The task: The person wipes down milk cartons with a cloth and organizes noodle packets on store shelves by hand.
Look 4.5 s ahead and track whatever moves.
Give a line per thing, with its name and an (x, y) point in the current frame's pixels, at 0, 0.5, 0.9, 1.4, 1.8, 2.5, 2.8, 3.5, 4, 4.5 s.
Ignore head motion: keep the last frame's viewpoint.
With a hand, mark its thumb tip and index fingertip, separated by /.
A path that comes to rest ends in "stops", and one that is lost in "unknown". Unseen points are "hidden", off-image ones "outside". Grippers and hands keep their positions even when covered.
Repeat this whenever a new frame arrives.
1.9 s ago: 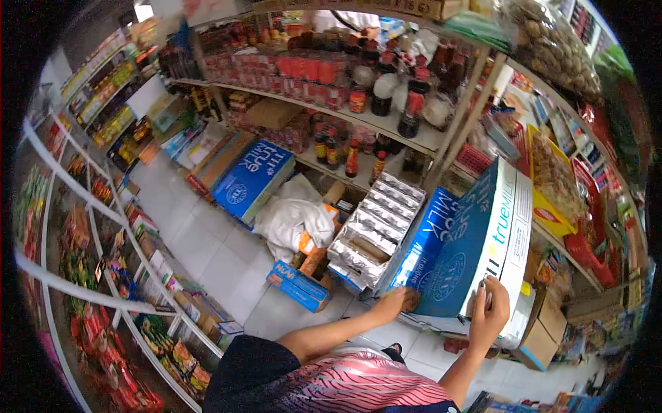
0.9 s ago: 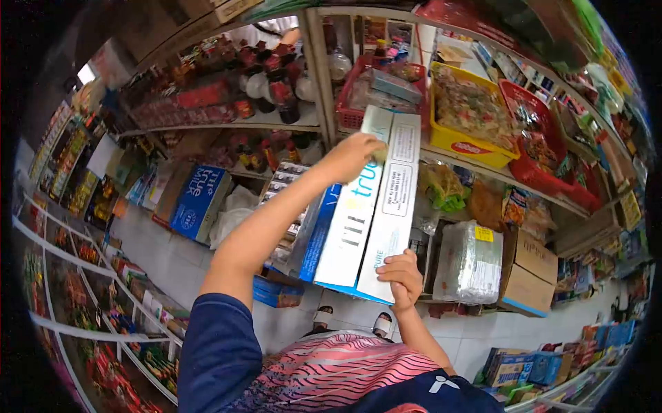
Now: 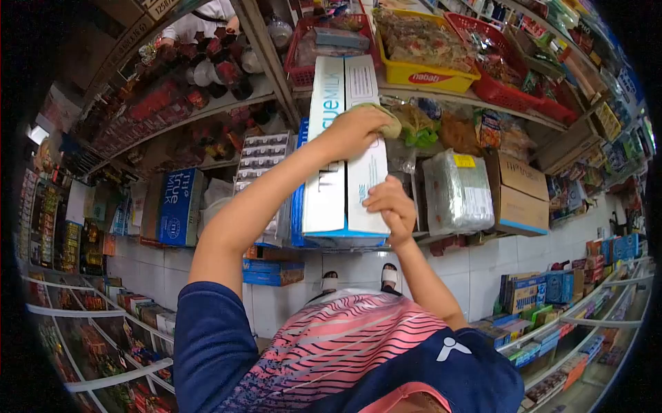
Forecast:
white and teal TH true MILK carton: (345, 150) (352, 143) (359, 145) (358, 148) (344, 152) stops
olive-green cloth: (383, 121) (335, 223) (337, 245) (320, 264) (374, 291) (515, 299) (526, 293) (548, 224) (537, 202) (542, 182)
left hand: (377, 134)/(393, 120) (322, 190)/(334, 181) (343, 209)/(362, 185) (348, 208)/(361, 186) (358, 289)/(368, 282) (515, 301)/(512, 291) (526, 295)/(527, 284) (551, 226)/(545, 219) (533, 208)/(529, 199) (515, 186)/(509, 175)
right hand: (385, 215)/(375, 211) (349, 235)/(350, 214) (341, 253)/(352, 245) (328, 240)/(325, 240) (395, 266)/(396, 265) unknown

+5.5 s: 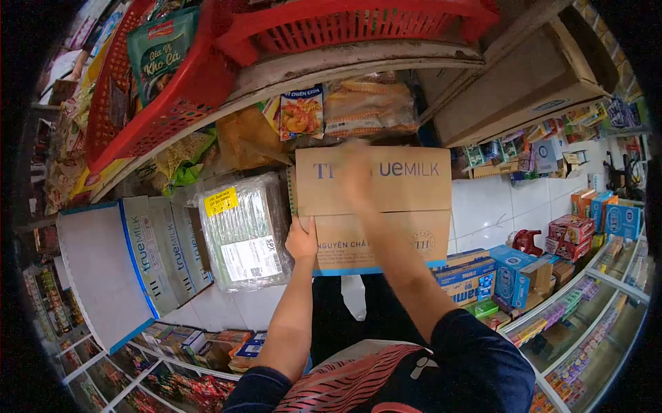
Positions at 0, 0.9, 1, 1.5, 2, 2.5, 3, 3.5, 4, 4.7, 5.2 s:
olive-green cloth: (354, 157) (337, 199) (399, 189) (327, 242) (335, 242) (417, 242) (434, 236) (409, 238) (324, 250) (384, 160) (318, 241)
left hand: (311, 218)/(295, 217) (301, 219)/(295, 216) (301, 218)/(296, 215) (301, 216)/(293, 206) (299, 218)/(295, 209) (302, 216)/(295, 207) (300, 217)/(294, 208) (302, 216)/(289, 208) (303, 227)/(284, 211) (319, 210)/(299, 193) (306, 252)/(298, 238)
right hand: (337, 168)/(345, 148) (334, 205)/(328, 190) (387, 197)/(395, 181) (327, 250)/(319, 239) (331, 245)/(335, 227) (414, 249)/(431, 239) (425, 241)/(440, 230) (404, 245)/(413, 227) (322, 266)/(313, 250) (379, 170)/(385, 151) (321, 255)/(305, 242)

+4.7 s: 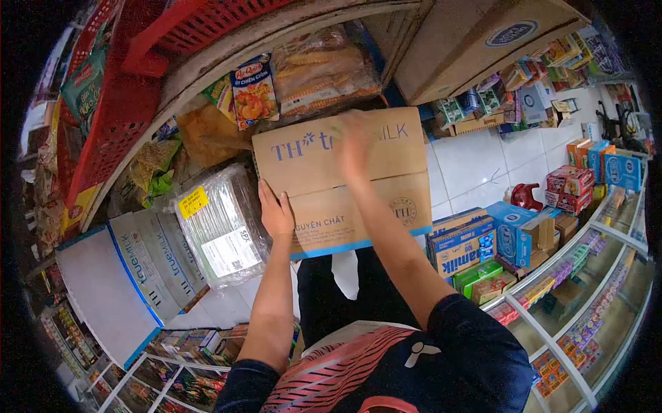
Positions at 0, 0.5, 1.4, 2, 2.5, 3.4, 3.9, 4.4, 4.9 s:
olive-green cloth: (343, 129) (287, 225) (217, 371) (230, 393) (197, 399) outside outside outside (186, 412)
left hand: (283, 193)/(261, 180) (279, 238)/(271, 224) (212, 369)/(209, 359) (225, 393)/(226, 388) (193, 400)/(196, 397) outside outside outside (184, 410)/(185, 411)
right hand: (340, 141)/(343, 120) (294, 239)/(275, 228) (222, 375)/(206, 374) outside/(215, 410) (179, 406)/(181, 405) (171, 400)/(173, 400) (156, 394)/(156, 393) (164, 397)/(165, 397) (167, 392)/(168, 398)

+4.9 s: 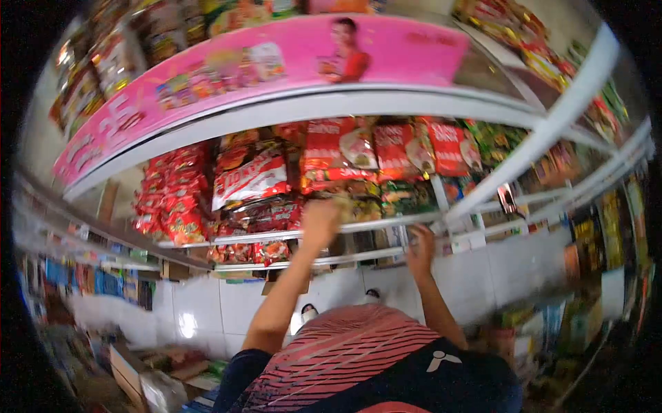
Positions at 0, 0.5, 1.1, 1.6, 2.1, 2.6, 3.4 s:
olive-green cloth: (333, 210) (363, 208) (420, 199) (396, 197) (309, 249) (453, 309) (528, 309)
left hand: (336, 218)/(335, 216) (367, 217)/(360, 203) (304, 252)/(291, 223) (300, 254)/(290, 224) (287, 255)/(288, 231) (429, 303)/(440, 284) (536, 298)/(539, 296)
right hand: (409, 246)/(412, 231) (379, 234)/(382, 214) (402, 208)/(407, 199) (378, 209)/(381, 197) (312, 267)/(314, 254) (451, 322)/(456, 311) (517, 326)/(519, 321)

